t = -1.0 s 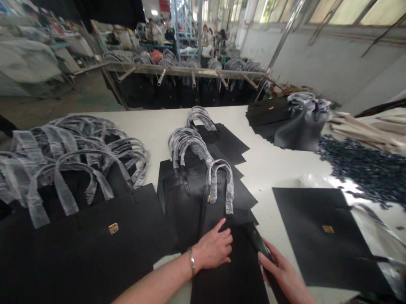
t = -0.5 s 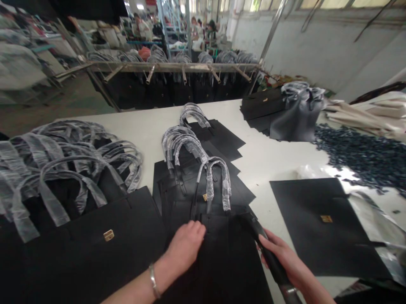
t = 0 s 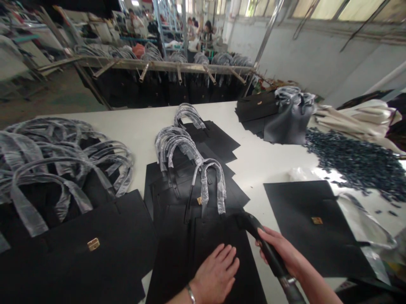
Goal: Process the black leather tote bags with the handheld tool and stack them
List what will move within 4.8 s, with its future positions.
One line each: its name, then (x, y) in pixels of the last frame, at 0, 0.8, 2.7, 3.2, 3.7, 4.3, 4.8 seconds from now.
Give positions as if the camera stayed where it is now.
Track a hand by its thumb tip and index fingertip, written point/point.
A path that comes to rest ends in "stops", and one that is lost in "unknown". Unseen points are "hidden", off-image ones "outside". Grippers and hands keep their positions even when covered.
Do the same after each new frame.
black handheld tool: (269, 253) (234, 253) hidden hidden (252, 243) (235, 253) (229, 254)
black leather tote panel with gold clasp and wrapped handle: (223, 266) (221, 267) hidden hidden (235, 259) (237, 270) (234, 269)
left hand: (236, 280)/(240, 260) (233, 279)/(233, 274) unknown
right hand: (254, 226)/(257, 233) (231, 258)/(227, 239) unknown

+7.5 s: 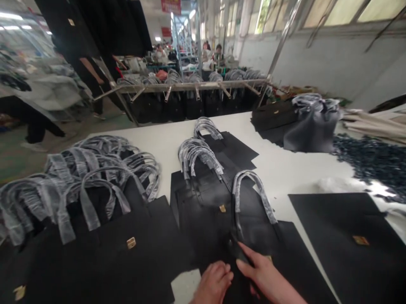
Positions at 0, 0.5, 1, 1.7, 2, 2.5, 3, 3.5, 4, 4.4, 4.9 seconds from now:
black handheld tool: (242, 258) (268, 255) (300, 252) outside outside outside outside outside outside outside outside
black leather tote panel with gold clasp and wrapped handle: (270, 272) (270, 265) (271, 258) (267, 281) (265, 279) (255, 279) (257, 282) (257, 284) (255, 280) (256, 290) (246, 284)

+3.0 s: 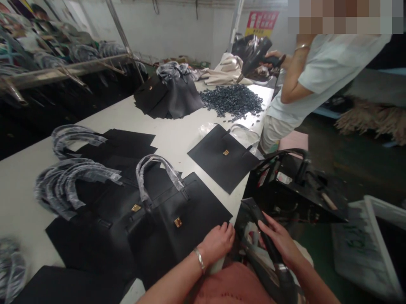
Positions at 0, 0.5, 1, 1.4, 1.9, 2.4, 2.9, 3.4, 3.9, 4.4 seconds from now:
black handheld tool: (266, 236) (275, 246) (269, 247) (272, 251) (261, 256) (255, 253) (266, 240) (261, 240) (252, 243) (252, 235)
black leather tote panel with gold clasp and wrapped handle: (184, 236) (185, 236) (181, 236) (185, 241) (177, 246) (177, 246) (177, 247) (178, 246) stops
left hand: (231, 238)/(233, 232) (236, 239)/(234, 230) (228, 221)/(230, 223) (232, 216)/(233, 218) (216, 211)/(219, 210) (217, 210)/(219, 209) (223, 216)/(226, 214) (230, 214)/(229, 217) (214, 216)/(217, 210) (216, 216)/(217, 208)
right hand: (258, 220)/(258, 211) (269, 229)/(269, 222) (264, 233)/(262, 223) (265, 234)/(261, 223) (259, 248)/(248, 237) (247, 246)/(241, 235) (259, 227)/(259, 220) (256, 230)/(255, 222) (247, 232)/(243, 224) (242, 223)/(239, 220)

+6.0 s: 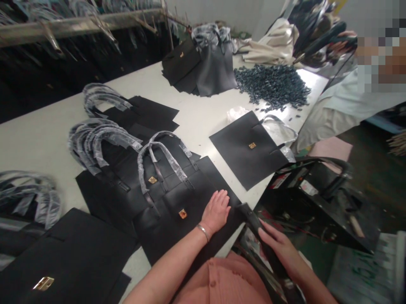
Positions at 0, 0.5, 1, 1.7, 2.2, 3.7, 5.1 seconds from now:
black handheld tool: (263, 236) (253, 222) (254, 233) (227, 216) (226, 211) (221, 189) hidden
left hand: (229, 207)/(230, 198) (223, 208)/(228, 200) (209, 209)/(210, 201) (194, 193)/(193, 196) (196, 189)/(195, 191) (188, 187)/(187, 190) (192, 185)/(195, 186)
right hand: (261, 229)/(256, 220) (249, 221)/(249, 211) (258, 240)/(252, 226) (220, 208)/(221, 199) (219, 205)/(221, 195) (213, 181)/(215, 175) unknown

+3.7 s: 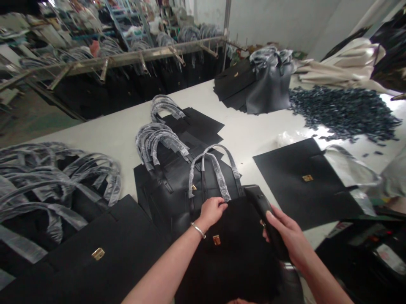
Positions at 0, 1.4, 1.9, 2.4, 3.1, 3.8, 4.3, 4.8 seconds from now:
black handheld tool: (271, 225) hidden hidden (337, 251) (276, 230) (238, 248) (253, 236) (257, 238)
black leather tote panel with gold clasp and wrapped handle: (225, 253) (225, 254) (266, 266) (243, 255) (239, 258) (247, 253) (242, 245) (241, 248)
left hand: (226, 205)/(224, 209) (232, 206)/(234, 208) (330, 242)/(325, 240) (228, 200)/(223, 200) (253, 241)/(255, 226) (215, 244)/(216, 235) (211, 229)/(199, 218) (206, 222)/(206, 221)

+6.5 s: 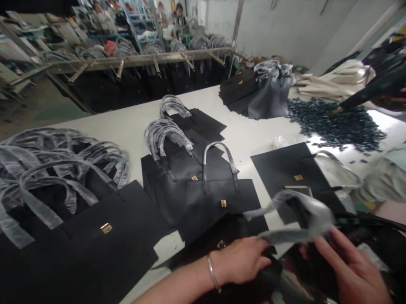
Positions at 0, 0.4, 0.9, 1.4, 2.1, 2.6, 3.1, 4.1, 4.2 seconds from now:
black handheld tool: (320, 262) (303, 255) (248, 229) (250, 212) (240, 201) (259, 205) (232, 207) (219, 199) (217, 198)
black leather tote panel with gold clasp and wrapped handle: (219, 258) (222, 249) (218, 247) (217, 244) (211, 233) (131, 252) (14, 280) stops
black leather tote panel with gold clasp and wrapped handle: (223, 211) (223, 211) (223, 211) (223, 211) (223, 211) (223, 211) (223, 211) (215, 212) (216, 213)
left hand: (266, 261)/(268, 252) (228, 230)/(228, 219) (217, 219)/(216, 209) (216, 218)/(211, 201) (213, 200)/(216, 198) unknown
right hand: (317, 238)/(318, 220) (301, 255)/(298, 239) (239, 215)/(236, 206) (243, 201)/(243, 194) (238, 198)/(239, 189) (264, 208)/(261, 198) (227, 203)/(226, 194) unknown

